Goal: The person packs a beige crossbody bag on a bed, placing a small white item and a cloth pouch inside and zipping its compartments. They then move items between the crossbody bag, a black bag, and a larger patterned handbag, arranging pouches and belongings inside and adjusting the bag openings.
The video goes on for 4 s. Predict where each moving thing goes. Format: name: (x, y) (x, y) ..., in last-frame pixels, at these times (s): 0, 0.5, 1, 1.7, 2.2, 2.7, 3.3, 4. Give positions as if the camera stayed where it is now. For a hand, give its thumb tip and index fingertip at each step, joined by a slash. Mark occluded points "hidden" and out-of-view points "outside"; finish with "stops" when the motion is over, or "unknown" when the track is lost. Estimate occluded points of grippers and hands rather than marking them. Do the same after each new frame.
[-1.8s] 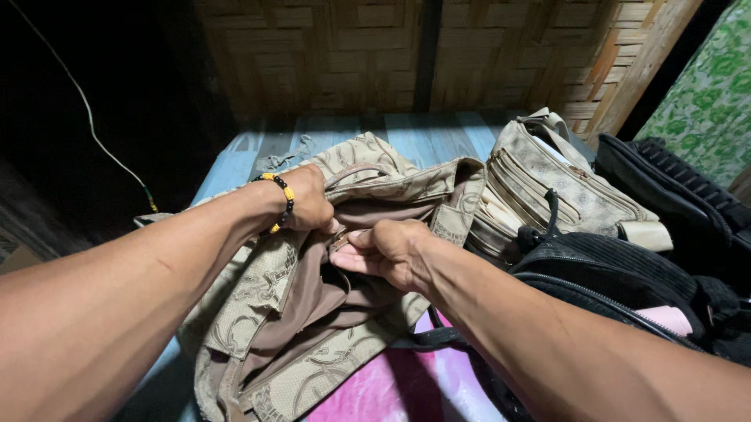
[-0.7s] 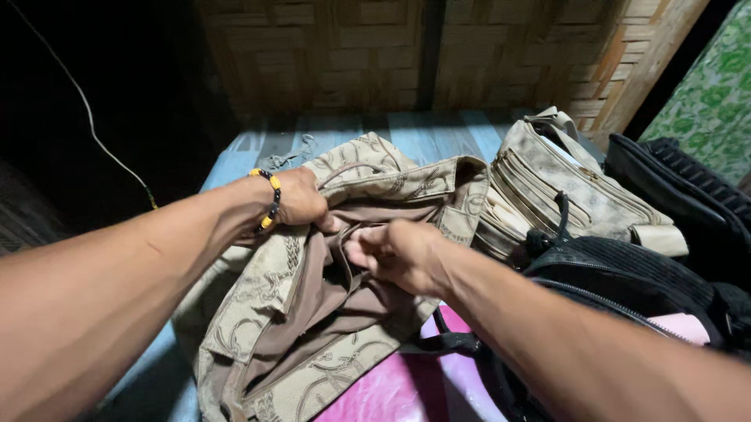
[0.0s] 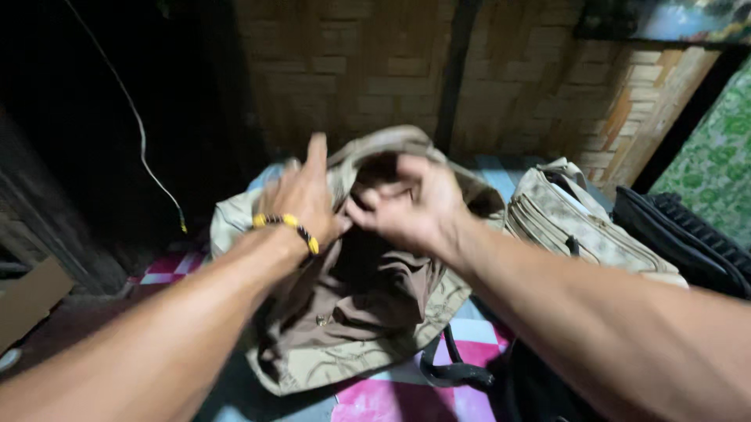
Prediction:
large beige patterned handbag: (350, 264) (346, 245) (346, 295) (368, 226) (394, 238) (385, 262) (382, 295) (376, 298)
left hand: (336, 224)/(312, 142) (272, 159)/(274, 128) (296, 234)/(299, 181) (282, 136)/(287, 122) (293, 118)/(298, 109) (297, 159)/(306, 142) (370, 381)/(386, 350) (330, 350)/(334, 342)
right hand: (398, 166)/(384, 167) (422, 325)/(413, 309) (366, 345)/(363, 305) (376, 261)/(375, 284) (432, 236)/(402, 244) (362, 339)/(389, 326) (365, 359)/(383, 365) (408, 317)/(430, 321)

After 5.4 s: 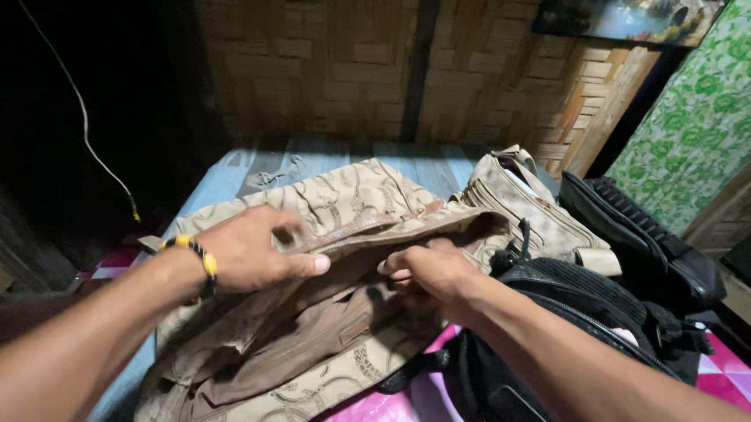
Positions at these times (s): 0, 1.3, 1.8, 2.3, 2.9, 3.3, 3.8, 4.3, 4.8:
large beige patterned handbag: (323, 291) (323, 278) (312, 295) (287, 234) (296, 260) (305, 283) (312, 291) (316, 299) (327, 242)
left hand: (323, 267)/(295, 241) (283, 197)/(267, 201) (274, 218)/(265, 215) (260, 174)/(250, 158) (280, 166)/(273, 166) (293, 185)/(295, 191) (282, 250)/(262, 204) (236, 310)/(231, 291) (198, 189)/(219, 162)
right hand: (388, 266)/(395, 274) (217, 400)/(227, 375) (451, 222)/(468, 188) (462, 160)/(446, 171) (440, 174)/(429, 185) (447, 189)/(446, 182) (426, 206)/(430, 192) (429, 220)/(424, 203) (456, 198)/(436, 183)

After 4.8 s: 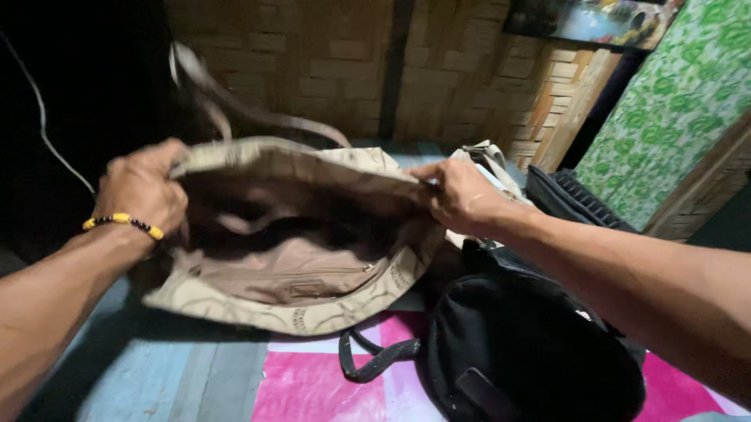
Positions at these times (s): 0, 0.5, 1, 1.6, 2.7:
large beige patterned handbag: (299, 234) (284, 245) (273, 245) (275, 248) (281, 249)
left hand: (170, 182)/(191, 156) (335, 312)/(329, 259) (332, 265)/(304, 254) (300, 269)/(285, 278) (336, 279)/(304, 287)
right hand: (423, 192)/(405, 178) (425, 192)/(408, 180) (393, 227)/(389, 190) (401, 223)/(386, 217) (412, 235)/(394, 216)

